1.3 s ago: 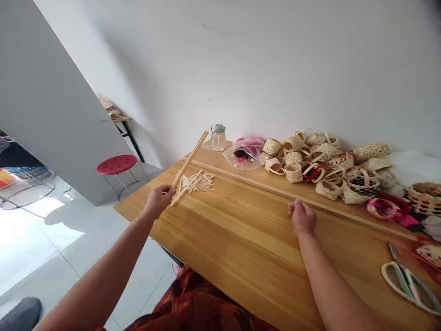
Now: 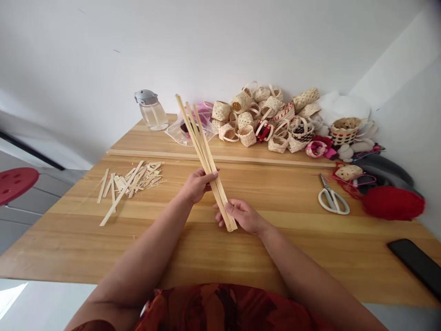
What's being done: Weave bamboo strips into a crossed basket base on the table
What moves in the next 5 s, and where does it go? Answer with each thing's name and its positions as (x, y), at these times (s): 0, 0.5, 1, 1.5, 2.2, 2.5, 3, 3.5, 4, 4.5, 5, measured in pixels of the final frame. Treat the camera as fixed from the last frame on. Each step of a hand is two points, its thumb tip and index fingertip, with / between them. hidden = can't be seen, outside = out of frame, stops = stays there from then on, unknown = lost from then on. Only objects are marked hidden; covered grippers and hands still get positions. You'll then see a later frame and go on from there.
bundle of bamboo strips: (209, 167) (204, 167) (201, 164) (205, 169) (202, 167) (202, 166) (201, 164) (208, 168) (212, 172) (212, 175) (218, 185)
left hand: (220, 173)/(218, 169) (217, 172)/(214, 169) (215, 170)/(212, 166) (212, 169)/(213, 162) (215, 170)/(213, 166) (217, 170)/(212, 171) (217, 170)/(212, 164) (222, 175)/(220, 165) (225, 178)/(222, 170) (226, 179)/(220, 180) (231, 193)/(224, 196)
right hand: (224, 203)/(215, 208) (226, 207)/(228, 208) (228, 201)/(229, 205) (232, 197)/(234, 204) (226, 203)/(226, 206) (222, 210)/(223, 206) (229, 202)/(227, 200) (232, 196)/(229, 203) (233, 196)/(232, 202) (242, 188)/(238, 192) (248, 184)/(243, 187)

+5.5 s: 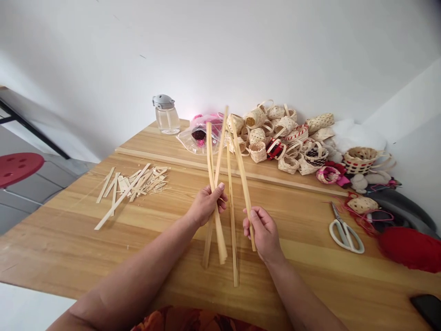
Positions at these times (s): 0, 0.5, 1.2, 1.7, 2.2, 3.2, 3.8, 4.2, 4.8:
bundle of bamboo strips: (215, 191) (204, 183) (207, 184) (214, 193) (220, 203) (212, 197) (219, 201) (222, 202) (209, 191)
flat bamboo strip: (232, 211) (232, 211) (232, 211) (229, 217) (227, 221) (217, 215) (223, 211) (229, 217) (248, 229)
left hand: (227, 183)/(224, 197) (224, 182)/(216, 176) (222, 183)/(222, 174) (222, 191)/(222, 184) (233, 202)/(226, 196) (225, 194)/(222, 188) (232, 194)/(227, 198) (235, 197)/(233, 202) (221, 189)/(222, 183)
right hand: (251, 210)/(245, 212) (235, 228)/(231, 225) (235, 223)/(233, 226) (226, 225)/(234, 226) (226, 222)/(225, 231) (222, 302)/(220, 277) (231, 258)/(237, 253) (232, 241)/(233, 252) (250, 239)/(248, 239)

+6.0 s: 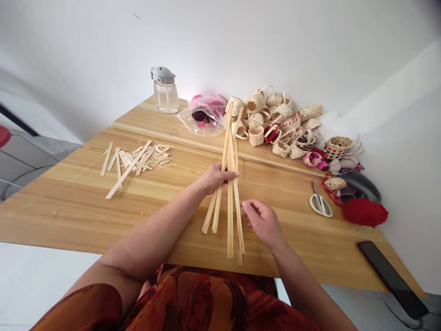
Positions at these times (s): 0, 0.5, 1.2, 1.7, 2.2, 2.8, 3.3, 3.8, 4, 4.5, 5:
flat bamboo strip: (236, 184) (252, 200) (252, 210) (251, 200) stops
flat bamboo strip: hidden hidden hidden hidden hidden (247, 189) (272, 197) (272, 205) (270, 201) stops
left hand: (241, 175)/(231, 173) (232, 164)/(230, 166) (237, 170)/(229, 171) (239, 177)/(232, 179) (243, 184)/(238, 181) (245, 186)/(240, 185) (235, 168)/(229, 170) (241, 180)/(237, 176) (244, 183)/(239, 179) (245, 187)/(242, 181) (247, 186)/(242, 185)
right hand: (242, 203)/(242, 211) (254, 213)/(251, 219) (254, 230)/(256, 236) (249, 215)/(251, 222) (254, 216)/(253, 223) (265, 220)/(265, 228) (294, 243)/(298, 258) (282, 228)/(282, 230) (261, 231)/(262, 233) (259, 226)/(256, 239) (263, 224)/(259, 235)

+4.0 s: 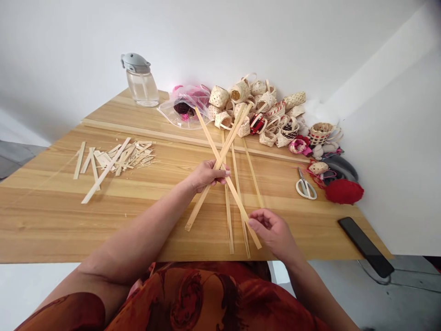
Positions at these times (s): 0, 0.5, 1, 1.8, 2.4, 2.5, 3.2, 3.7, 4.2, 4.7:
bundle of bamboo strips: (219, 167) (221, 170) (221, 172) (217, 162) (210, 163) (211, 164) (219, 165) (213, 161) (196, 150) (206, 159)
flat bamboo strip: hidden hidden (228, 175) (263, 183) (270, 192) (270, 192) (264, 188) stops
flat bamboo strip: hidden hidden hidden (226, 180) (219, 183) (219, 186) (226, 182) (231, 190) (226, 189) (220, 193)
left hand: (231, 174)/(226, 170) (232, 179)/(230, 172) (234, 177)/(229, 177) (231, 168)/(222, 168) (226, 166)/(214, 167) (225, 165)/(214, 168) (230, 168)/(226, 171) (218, 151)/(224, 162) (204, 144)/(205, 142) (219, 150)/(214, 157)
right hand: (250, 220)/(252, 221) (247, 215)/(246, 227) (252, 213)/(249, 223) (274, 215)/(276, 222) (281, 218)/(280, 225) (278, 213)/(277, 217) (230, 202)/(232, 207) (235, 202)/(230, 207) (233, 208)/(230, 211) (220, 204)/(220, 203)

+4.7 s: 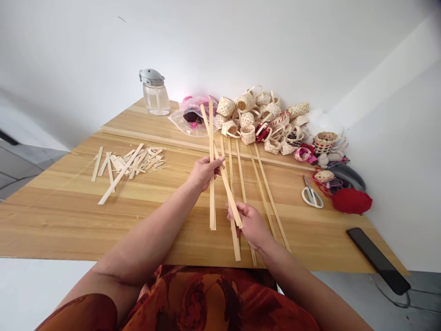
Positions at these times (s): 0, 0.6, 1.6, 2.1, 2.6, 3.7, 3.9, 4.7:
bundle of bamboo strips: (214, 165) (212, 168) (215, 171) (221, 174) (222, 175) (221, 175) (221, 177) (218, 174)
flat bamboo strip: hidden hidden hidden hidden (232, 179) (238, 177) (238, 178) (244, 188)
left hand: (227, 157)/(222, 163) (222, 159)/(217, 165) (227, 163)/(221, 167) (233, 169)/(226, 172) (237, 169)/(229, 172) (233, 168)/(234, 170) (233, 167)/(232, 170) (228, 169)/(228, 168)
right hand: (227, 209)/(227, 209) (238, 208)/(230, 214) (230, 229)/(229, 219) (234, 227)/(236, 204) (258, 213)/(251, 200) (264, 215)/(261, 201) (266, 215)/(262, 201) (284, 223)/(269, 216)

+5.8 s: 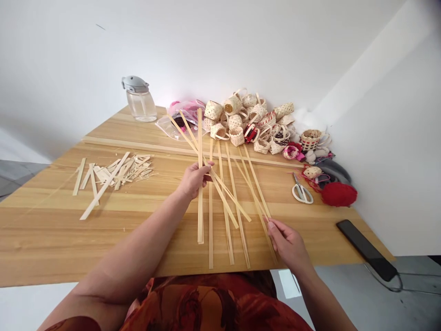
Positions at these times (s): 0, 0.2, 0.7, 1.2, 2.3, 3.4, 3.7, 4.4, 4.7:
bundle of bamboo strips: (203, 174) (204, 174) (208, 175) (209, 177) stops
flat bamboo strip: (250, 191) (252, 191) (255, 203) (246, 201) stops
thin bamboo strip: hidden hidden hidden hidden hidden (273, 187) (283, 187) (286, 193) (286, 194)
left hand: (213, 167)/(213, 164) (215, 168)/(215, 166) (221, 173)/(220, 171) (222, 174)/(220, 174) (224, 177)/(224, 177) (225, 176)/(221, 170) (224, 174)/(219, 172) (225, 175)/(221, 174) (227, 177)/(221, 176)

